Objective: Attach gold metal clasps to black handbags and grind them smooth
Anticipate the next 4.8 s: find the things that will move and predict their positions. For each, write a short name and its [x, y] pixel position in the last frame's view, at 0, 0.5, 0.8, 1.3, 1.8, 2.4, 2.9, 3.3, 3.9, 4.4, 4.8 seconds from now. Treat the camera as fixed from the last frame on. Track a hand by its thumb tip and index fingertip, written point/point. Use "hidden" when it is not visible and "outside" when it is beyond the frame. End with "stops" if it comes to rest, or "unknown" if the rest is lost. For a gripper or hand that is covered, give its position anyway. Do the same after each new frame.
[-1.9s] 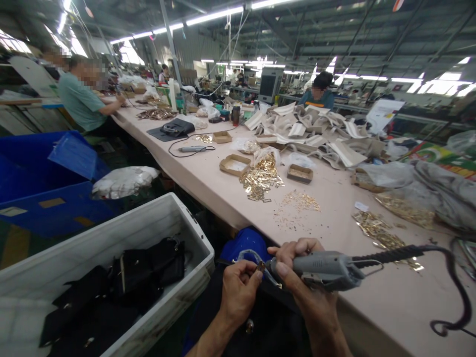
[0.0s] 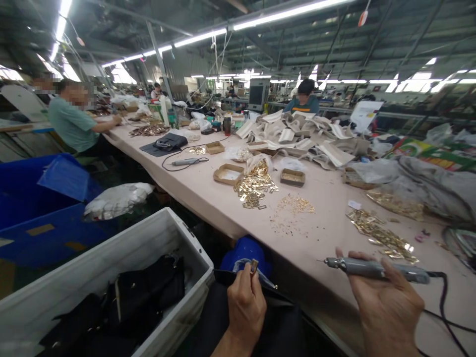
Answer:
gray corded rotary tool: [376, 270] [352, 254] [335, 243] [326, 244] [319, 244] [319, 243] [319, 244] [312, 255] [306, 260] stops
black handbag with gold clasp: [257, 327] [264, 299] [260, 293] [253, 285] [255, 282] [254, 281] [251, 288] [252, 319] [253, 325] stops
left hand: [252, 274]/[254, 262] [256, 270]/[256, 277] unknown
right hand: [378, 263]/[380, 261] [354, 247]/[353, 245] [336, 240]/[336, 237] [326, 238]/[331, 237] [323, 238]/[328, 239] [323, 237]/[326, 238] [326, 237]/[327, 238] [318, 247]/[319, 244] [305, 251]/[309, 247] stops

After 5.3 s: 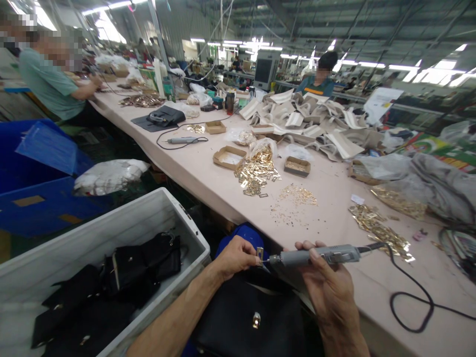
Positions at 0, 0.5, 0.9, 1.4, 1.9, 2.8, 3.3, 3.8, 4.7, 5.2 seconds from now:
gray corded rotary tool: [315, 257] [316, 256] [316, 256] [314, 257] [312, 257] [317, 257] [319, 258] [317, 262] [303, 283] [381, 279]
black handbag with gold clasp: [253, 315] [253, 315] [253, 315] [253, 315] [252, 315] [253, 316] [254, 316] [254, 317] [254, 330] [254, 332]
left hand: [261, 262]/[257, 264] [263, 264]/[256, 264] [265, 267]/[258, 264] [264, 269]/[257, 264] [264, 268]/[257, 264] [264, 268]/[258, 265] [264, 269]/[258, 265] [262, 267]/[259, 265] [269, 268]/[260, 276] [260, 276]/[255, 277]
right hand: [313, 250]/[319, 244] [313, 250]/[319, 244] [314, 250]/[319, 244] [314, 249]/[317, 244] [314, 248]/[316, 245] [317, 250]/[320, 246] [313, 253]/[321, 243] [299, 263]/[312, 247] [283, 308]/[282, 273] [373, 270]/[387, 265]

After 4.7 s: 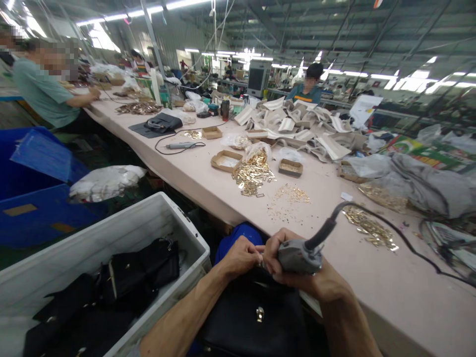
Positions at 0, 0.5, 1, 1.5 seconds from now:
gray corded rotary tool: [296, 258] [368, 263] [368, 265] [368, 267]
black handbag with gold clasp: [256, 313] [256, 316] [284, 335] outside
left hand: [267, 258]/[259, 267] [260, 266]/[255, 268] [282, 277]/[271, 281] outside
right hand: [279, 279]/[278, 253] [360, 256]/[372, 250] unknown

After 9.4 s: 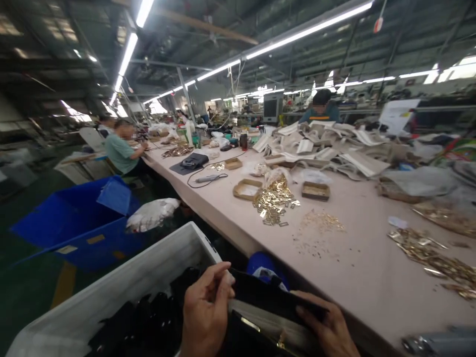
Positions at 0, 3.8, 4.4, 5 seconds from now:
black handbag with wrapped handle: [271, 317] [272, 328] [267, 336] [267, 340]
gold metal clasp: hidden [302, 282] [279, 296] [282, 328]
left hand: [234, 271]/[235, 264] [270, 306]/[257, 308] [270, 312]/[264, 319] [276, 320]/[273, 327]
right hand: [298, 305]/[292, 292] [306, 282]/[303, 270] [283, 288]/[279, 280] [281, 331]/[278, 309]

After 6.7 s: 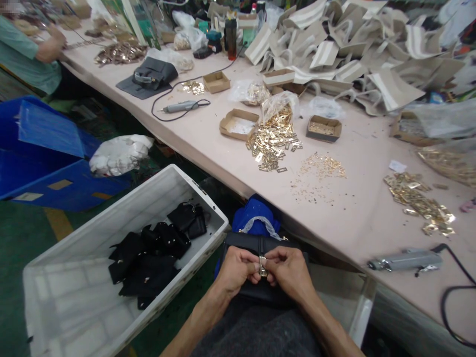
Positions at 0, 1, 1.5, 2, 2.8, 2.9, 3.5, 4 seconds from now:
black handbag with wrapped handle: [260, 267] [270, 266] [273, 266] stops
gold metal clasp: [263, 266] [266, 265] [268, 261] stops
left hand: [264, 267]/[265, 266] [272, 259]/[266, 266] [275, 256]/[268, 265] [276, 256]/[268, 258] [278, 254]/[271, 259] [278, 255]/[271, 258] [278, 258]/[273, 260] [274, 258]/[272, 259]
right hand: [262, 260]/[264, 261] [266, 270]/[269, 281] [267, 268]/[271, 283] [268, 266]/[271, 279] [274, 267]/[273, 272] [277, 268]/[275, 265] [277, 263]/[273, 262] [274, 257]/[273, 263]

